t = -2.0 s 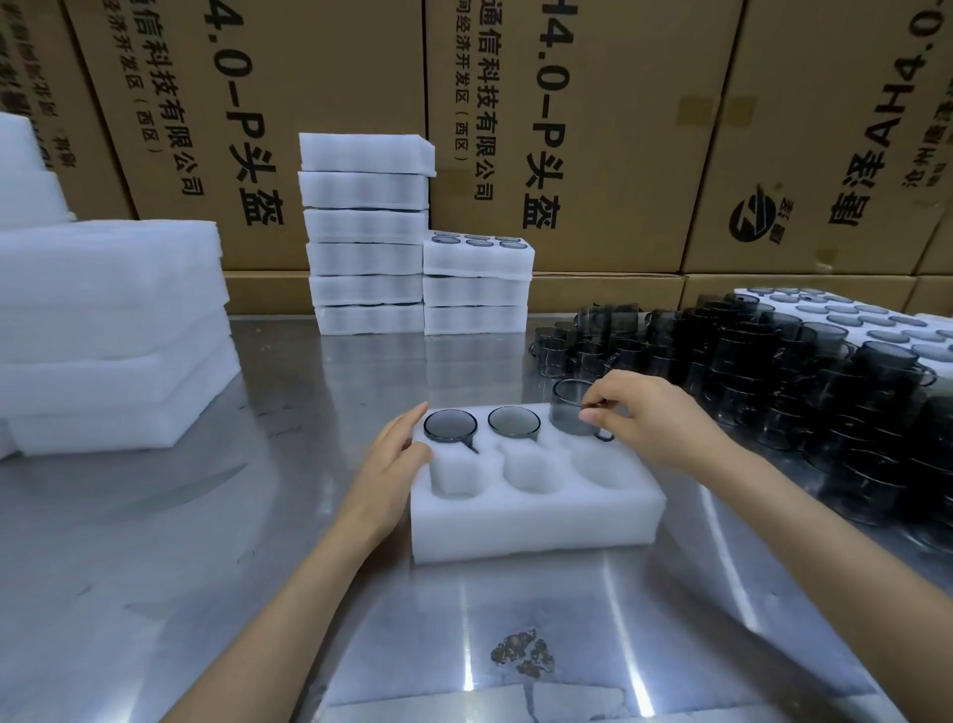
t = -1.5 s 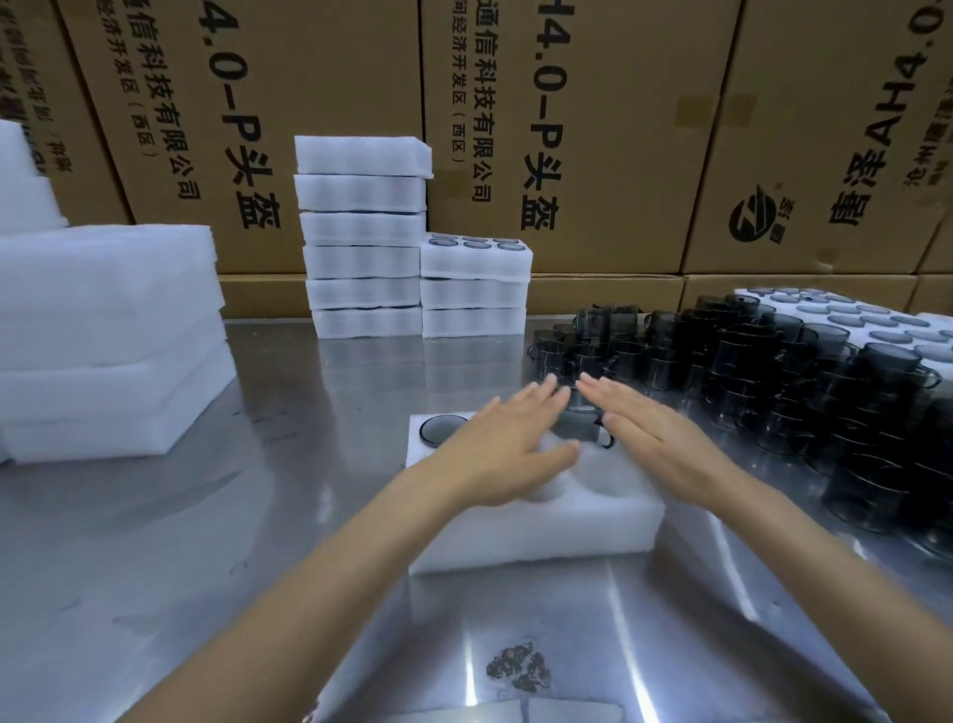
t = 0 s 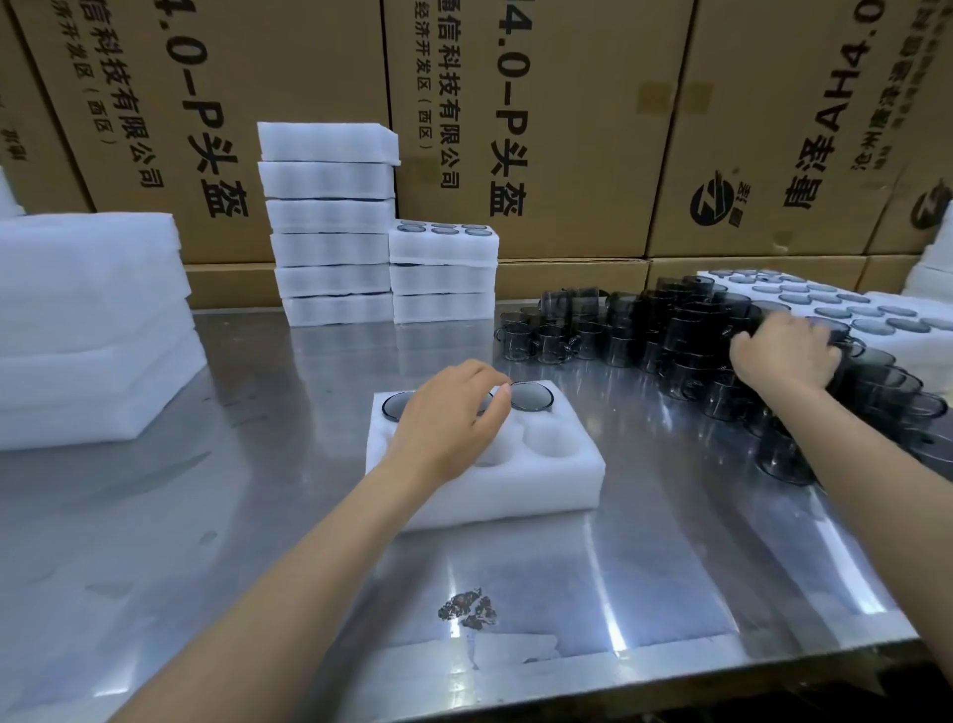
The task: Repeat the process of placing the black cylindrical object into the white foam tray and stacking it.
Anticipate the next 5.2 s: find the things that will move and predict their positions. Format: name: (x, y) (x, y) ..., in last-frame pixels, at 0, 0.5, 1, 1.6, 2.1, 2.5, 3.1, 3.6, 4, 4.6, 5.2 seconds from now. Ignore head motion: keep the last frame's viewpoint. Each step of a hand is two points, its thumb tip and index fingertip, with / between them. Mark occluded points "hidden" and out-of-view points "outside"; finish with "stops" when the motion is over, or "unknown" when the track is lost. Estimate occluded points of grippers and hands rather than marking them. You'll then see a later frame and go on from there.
smoky black glass cup: (762, 335) (702, 327) (445, 382) (405, 438) (400, 448) stops
smoky black glass cup: hidden hidden hidden hidden hidden hidden hidden (681, 335) (678, 338) (523, 375) (479, 431)
left hand: (503, 383)/(508, 386) (474, 355)/(493, 357) (466, 428)/(440, 361) (417, 491)/(388, 387) (401, 510)/(388, 401) (386, 530)/(394, 441) (345, 469)/(365, 425) (357, 468)/(370, 435) (360, 473)/(369, 434) (362, 484)/(371, 448) (354, 490)/(368, 446)
right hand: (749, 334)/(782, 331) (705, 311)/(703, 301) (422, 380)/(430, 362) (366, 445)/(381, 392) (396, 459)/(389, 396) (396, 484)/(387, 421) (637, 359)/(640, 335) (674, 350)/(683, 321) (671, 335)/(683, 331) (503, 363)/(521, 372) (471, 434)/(479, 433)

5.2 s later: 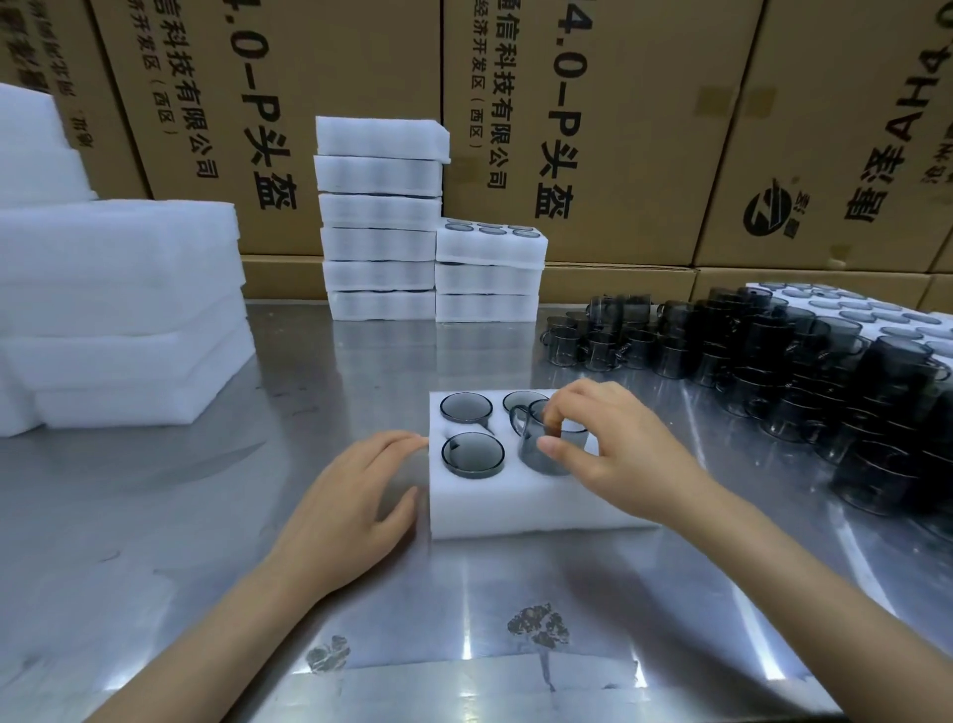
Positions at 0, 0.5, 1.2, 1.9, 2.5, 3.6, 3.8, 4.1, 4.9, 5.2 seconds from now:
smoky black glass cup: hidden hidden (792, 411) (795, 418) (697, 456) (622, 434) (625, 440) (625, 446) (616, 458) (617, 449)
left hand: (416, 491)/(427, 446) (469, 455)/(483, 395) (534, 496)/(540, 445) (431, 405)/(464, 396) (425, 406)/(458, 398) (502, 430)/(511, 388) (624, 495)/(632, 407) (617, 502)/(626, 422) (645, 522)/(623, 443) (507, 437)/(473, 377)
right hand: (540, 440)/(550, 441) (540, 434)/(532, 385) (538, 476)/(526, 418) (787, 412)/(787, 406) (672, 455)/(683, 409) (626, 430)/(612, 370) (630, 447)/(613, 383) (624, 454)/(608, 393) (611, 488)/(584, 443) (648, 466)/(639, 442)

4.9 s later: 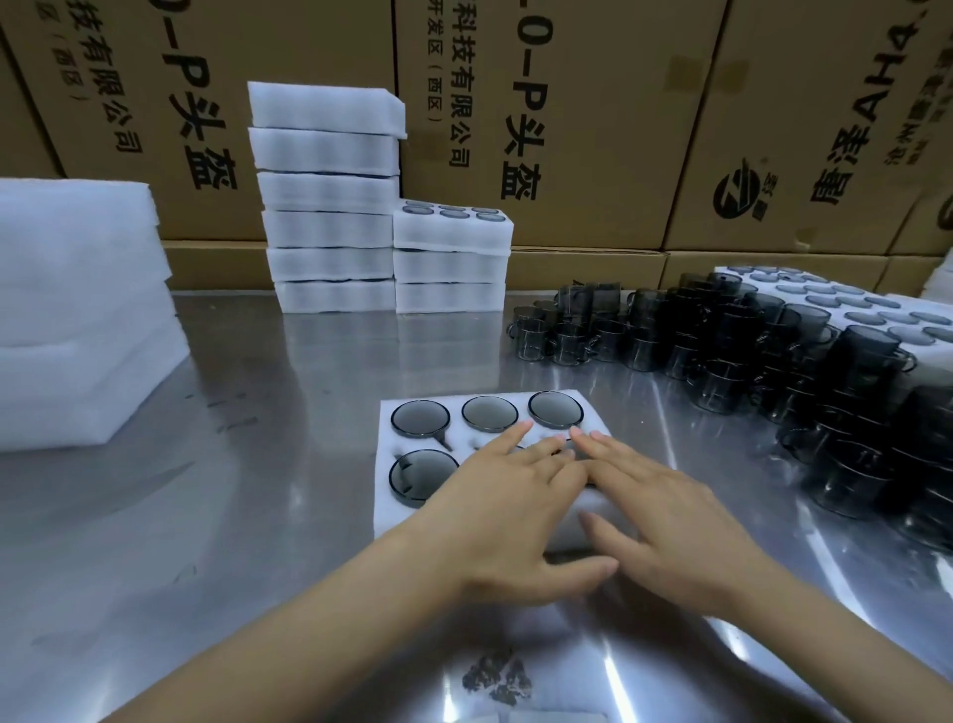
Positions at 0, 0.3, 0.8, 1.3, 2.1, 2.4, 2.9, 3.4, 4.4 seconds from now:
white foam tray: (506, 477) (506, 477) (505, 370) (503, 211) (458, 190) stops
white foam tray: (69, 233) (69, 233) (69, 233) (69, 233) (69, 233) (69, 233) (69, 233) (69, 233) (394, 289)
smoky black glass cup: (555, 410) (555, 410) (547, 307) (545, 189) (499, 178) (486, 175) (476, 167) hidden hidden
smoky black glass cup: (423, 476) (423, 476) (418, 363) (453, 170) (414, 169) (416, 173) (413, 169) hidden hidden
smoky black glass cup: (509, 471) (509, 471) (502, 362) (506, 189) (453, 169) (453, 176) (449, 172) hidden hidden
smoky black glass cup: (585, 471) (586, 461) (578, 356) (556, 204) (490, 169) (490, 179) (484, 175) hidden hidden
left hand: (615, 551)/(592, 457) (460, 463)/(425, 388) (437, 371)/(415, 325) (442, 362)/(435, 337) (436, 360)/(433, 331) (439, 361)/(438, 333) (433, 363)/(420, 335) (396, 390)/(389, 362) (293, 370)/(318, 287)
right hand: (579, 510)/(550, 457) (618, 482)/(609, 451) (586, 378)/(569, 374) (553, 211)/(554, 232) (469, 172)/(505, 195) (458, 196)/(519, 207) (448, 245)/(502, 234) (442, 413)/(432, 405) (525, 375)/(504, 380)

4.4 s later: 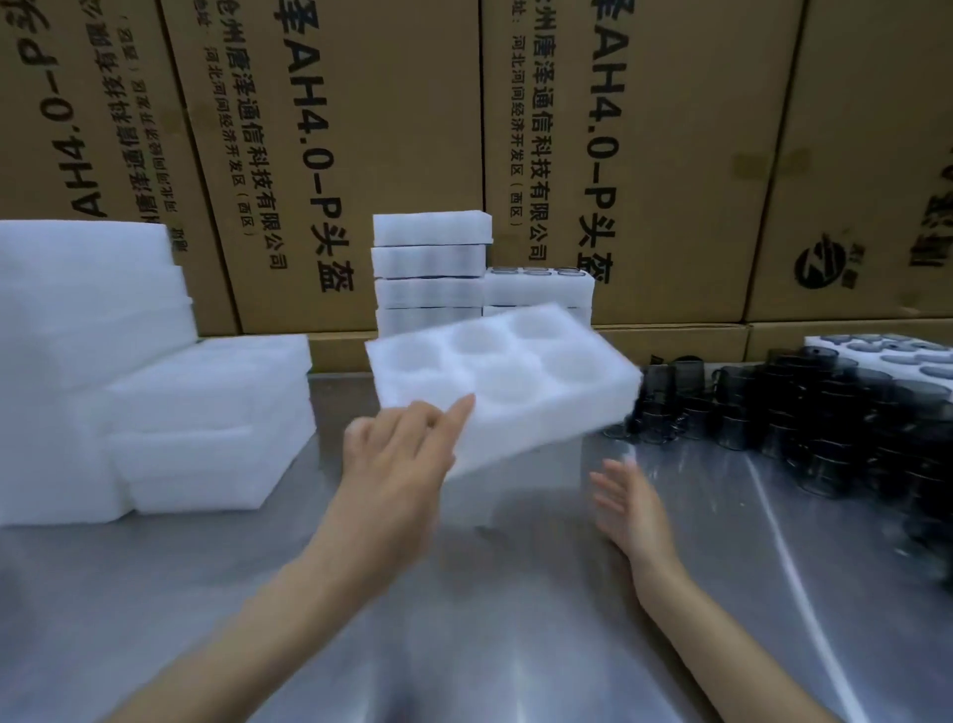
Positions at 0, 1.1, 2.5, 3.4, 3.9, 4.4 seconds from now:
white foam tray: (503, 383) (596, 546) stops
smoky black glass cup: hidden (834, 474) (531, 479) (530, 466) (508, 487) (508, 500)
left hand: (432, 456)/(455, 390) (483, 549)/(506, 537) (504, 501)/(498, 448) (497, 498)/(521, 436) (470, 493)/(505, 468) (508, 508)/(507, 451)
right hand: (620, 458)/(599, 462) (806, 495)/(819, 452) (569, 474)/(496, 451) (519, 459)/(528, 411) (497, 496)/(492, 443) (519, 503)/(499, 453)

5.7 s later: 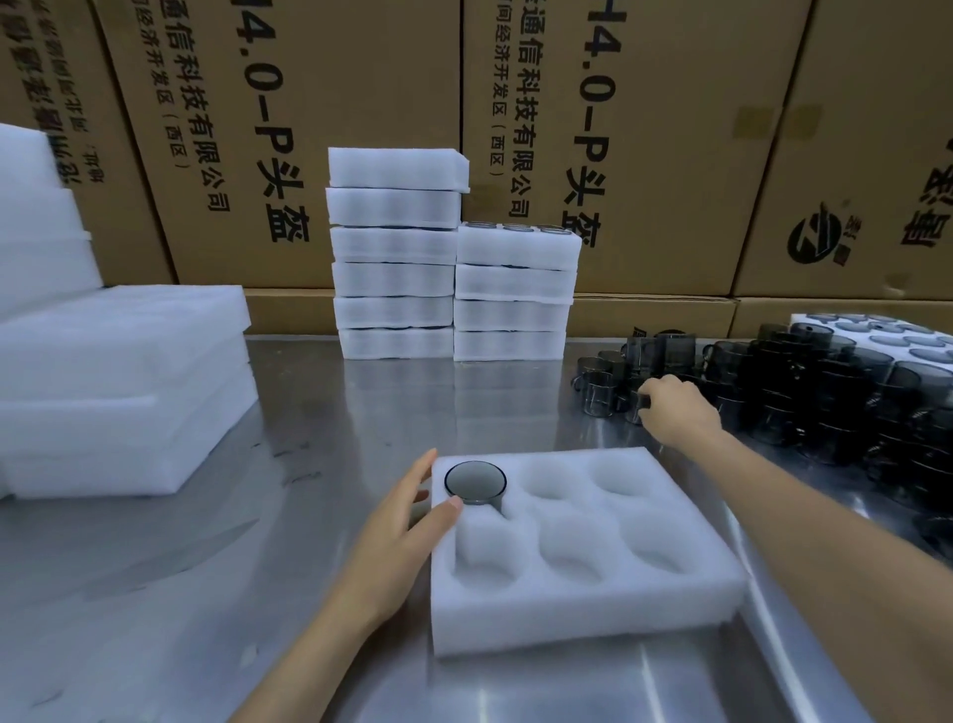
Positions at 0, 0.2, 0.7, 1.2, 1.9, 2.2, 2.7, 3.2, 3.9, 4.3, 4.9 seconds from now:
smoky black glass cup: (645, 404) (647, 421) (617, 413) (563, 480) (572, 492) (569, 494) (570, 464) stops
smoky black glass cup: hidden hidden hidden hidden (662, 356) (662, 356) (662, 356) (643, 349) (656, 375) (620, 390) (597, 418)
left hand: (454, 497)/(440, 445) (454, 497)/(439, 443) (456, 494)/(437, 442) (454, 493)/(435, 441) (550, 516)/(553, 453) (555, 532)/(558, 464) (435, 442)/(453, 433) (440, 445)/(465, 447) (465, 472)/(473, 443) (453, 416)/(471, 392) (575, 475)/(536, 419)
right hand: (648, 405)/(644, 389) (654, 408)/(645, 411) (612, 401)/(610, 395) (558, 470)/(545, 467) (579, 471)/(539, 459) (574, 489)/(540, 463) (643, 380)/(641, 355) (641, 363)/(640, 334) (654, 385)/(655, 376) (608, 355)/(594, 388) (615, 416)/(608, 432)

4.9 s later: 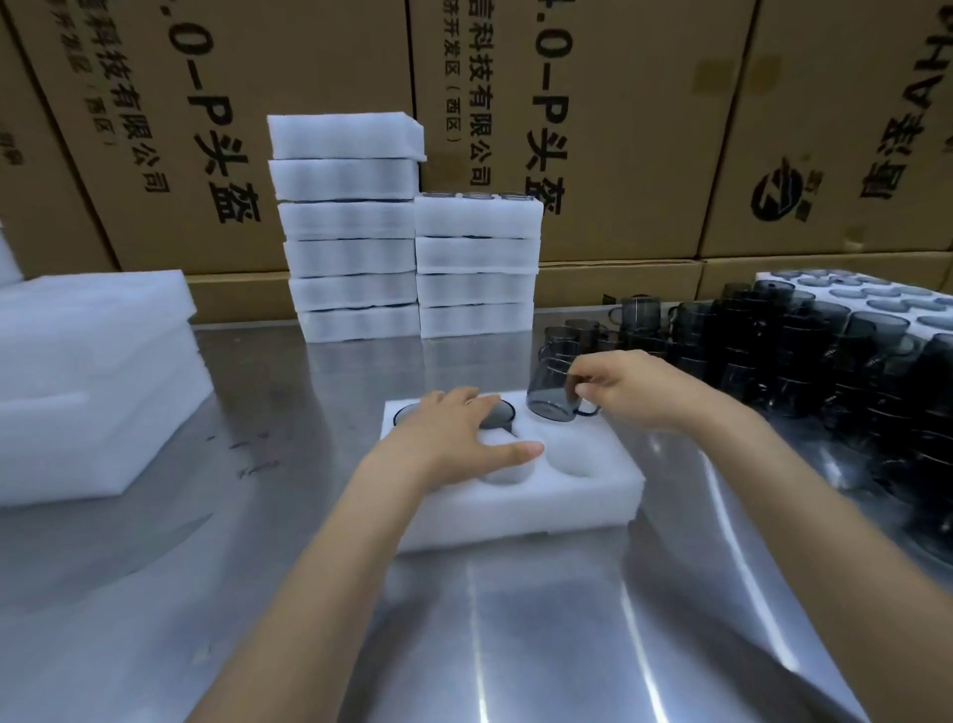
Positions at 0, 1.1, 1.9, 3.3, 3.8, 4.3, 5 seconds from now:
smoky black glass cup: (554, 386) (547, 408) stops
smoky black glass cup: (640, 315) (640, 315) (637, 312) (580, 445) (587, 440) (575, 459) (575, 455)
left hand: (537, 445)/(500, 392) (573, 446)/(544, 395) (530, 432)/(516, 388) (507, 432)/(519, 424) (561, 469)/(565, 408) (564, 449)/(576, 420) (379, 420)/(415, 431)
right hand: (577, 384)/(570, 400) (555, 407)/(533, 390) (637, 323)/(641, 296) (547, 442)/(569, 446) (573, 450)/(566, 378) (554, 488)/(548, 420) (672, 323)/(687, 303)

